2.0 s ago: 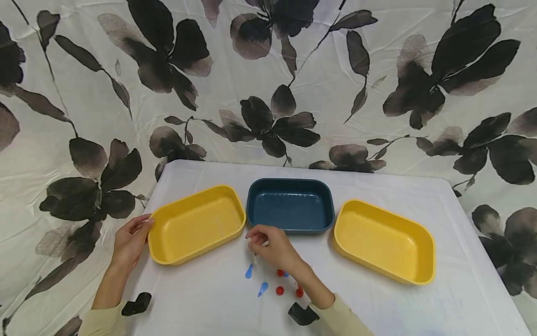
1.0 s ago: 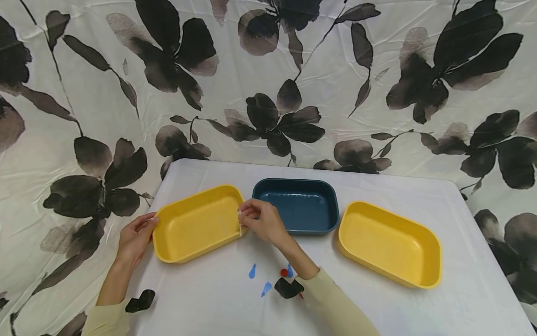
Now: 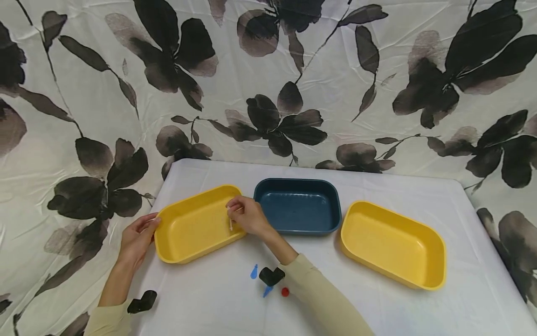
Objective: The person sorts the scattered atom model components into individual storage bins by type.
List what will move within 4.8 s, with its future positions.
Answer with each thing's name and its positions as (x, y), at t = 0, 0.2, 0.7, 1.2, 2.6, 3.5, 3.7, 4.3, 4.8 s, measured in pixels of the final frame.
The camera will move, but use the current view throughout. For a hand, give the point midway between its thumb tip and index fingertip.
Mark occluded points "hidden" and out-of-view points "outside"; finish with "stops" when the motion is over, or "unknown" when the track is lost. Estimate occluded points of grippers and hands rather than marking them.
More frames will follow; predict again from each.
thin white bond stick: (231, 222) (229, 222) (222, 228) (216, 233) hidden (217, 228) stops
right hand: (221, 210) (220, 210) (212, 216) (209, 225) (211, 223) (229, 225) (234, 226) (251, 232) (269, 240)

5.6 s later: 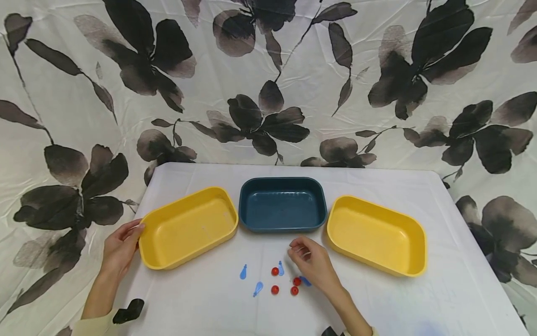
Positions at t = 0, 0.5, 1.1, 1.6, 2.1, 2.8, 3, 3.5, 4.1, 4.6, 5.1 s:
thin white bond stick: hidden (295, 276) (295, 276) (291, 273) (293, 272) (291, 262) (286, 257) (276, 254) (269, 238) (262, 225) (251, 216)
right hand: (282, 249) (293, 255) (293, 262) (290, 261) (289, 257) (285, 248) (280, 246) (267, 241) (260, 226) (254, 213) (244, 205)

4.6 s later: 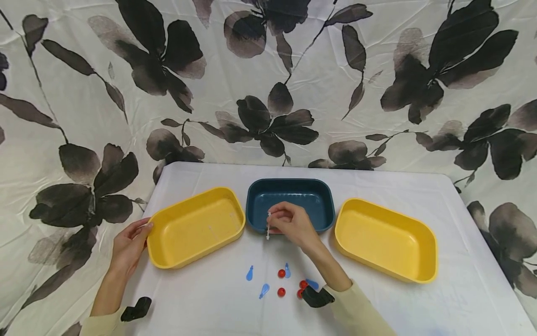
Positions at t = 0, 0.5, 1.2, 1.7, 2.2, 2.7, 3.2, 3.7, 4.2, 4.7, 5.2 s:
thin white bond stick: (268, 227) (258, 218) (238, 213) (228, 215) (222, 222) (219, 228) (218, 226) hidden hidden hidden hidden
right hand: (261, 215) (251, 206) (231, 201) (220, 203) (213, 211) (209, 217) (212, 222) (213, 223) (210, 220) (214, 219) (226, 218)

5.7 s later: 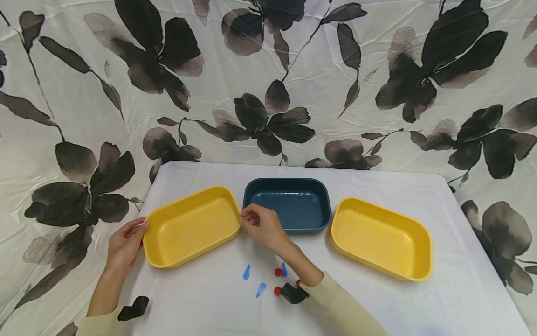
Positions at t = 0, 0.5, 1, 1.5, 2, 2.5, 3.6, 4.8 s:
left hand: (142, 219) (142, 219) (140, 219) (155, 222) (177, 223) (197, 226) (236, 232) (249, 227)
right hand: (234, 219) (244, 222) (253, 225) (263, 228) (275, 232) (287, 240) (303, 259) (302, 275)

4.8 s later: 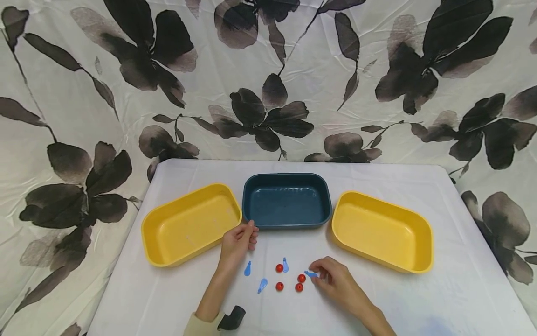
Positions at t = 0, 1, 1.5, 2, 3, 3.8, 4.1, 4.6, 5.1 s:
blue teardrop orbital piece: (311, 273) (313, 264) (309, 250) (306, 232) (300, 207) (292, 209) (291, 213) stops
right hand: (302, 272) (306, 265) (303, 252) (300, 234) (292, 208) (286, 209) stops

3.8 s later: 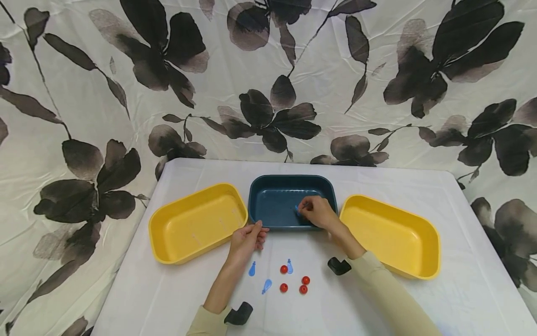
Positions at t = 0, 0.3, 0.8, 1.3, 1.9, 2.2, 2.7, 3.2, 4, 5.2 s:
right hand: (292, 210) (292, 212) (292, 211) (293, 211) (296, 214) (296, 220) (293, 235) (289, 248) (281, 262) (285, 255)

